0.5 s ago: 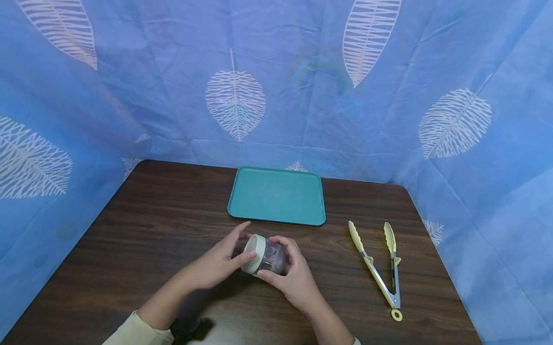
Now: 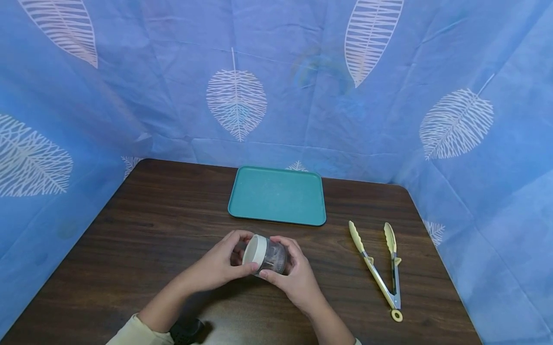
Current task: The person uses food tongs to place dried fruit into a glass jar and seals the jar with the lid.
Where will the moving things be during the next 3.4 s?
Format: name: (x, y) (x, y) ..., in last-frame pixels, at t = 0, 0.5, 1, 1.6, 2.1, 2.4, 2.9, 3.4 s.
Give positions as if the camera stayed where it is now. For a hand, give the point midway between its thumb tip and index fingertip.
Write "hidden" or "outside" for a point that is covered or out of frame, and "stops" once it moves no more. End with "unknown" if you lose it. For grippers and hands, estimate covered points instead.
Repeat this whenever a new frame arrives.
glass jar with cream lid: (265, 256) (265, 260) (267, 263) (269, 256) (271, 254) (273, 250) (279, 247) (278, 247)
left hand: (264, 250) (267, 254) (269, 257) (273, 258) (276, 253) (278, 249) (283, 247) (282, 247)
right hand: (271, 253) (275, 253) (277, 256) (281, 252) (285, 252) (287, 251) (293, 248) (291, 248)

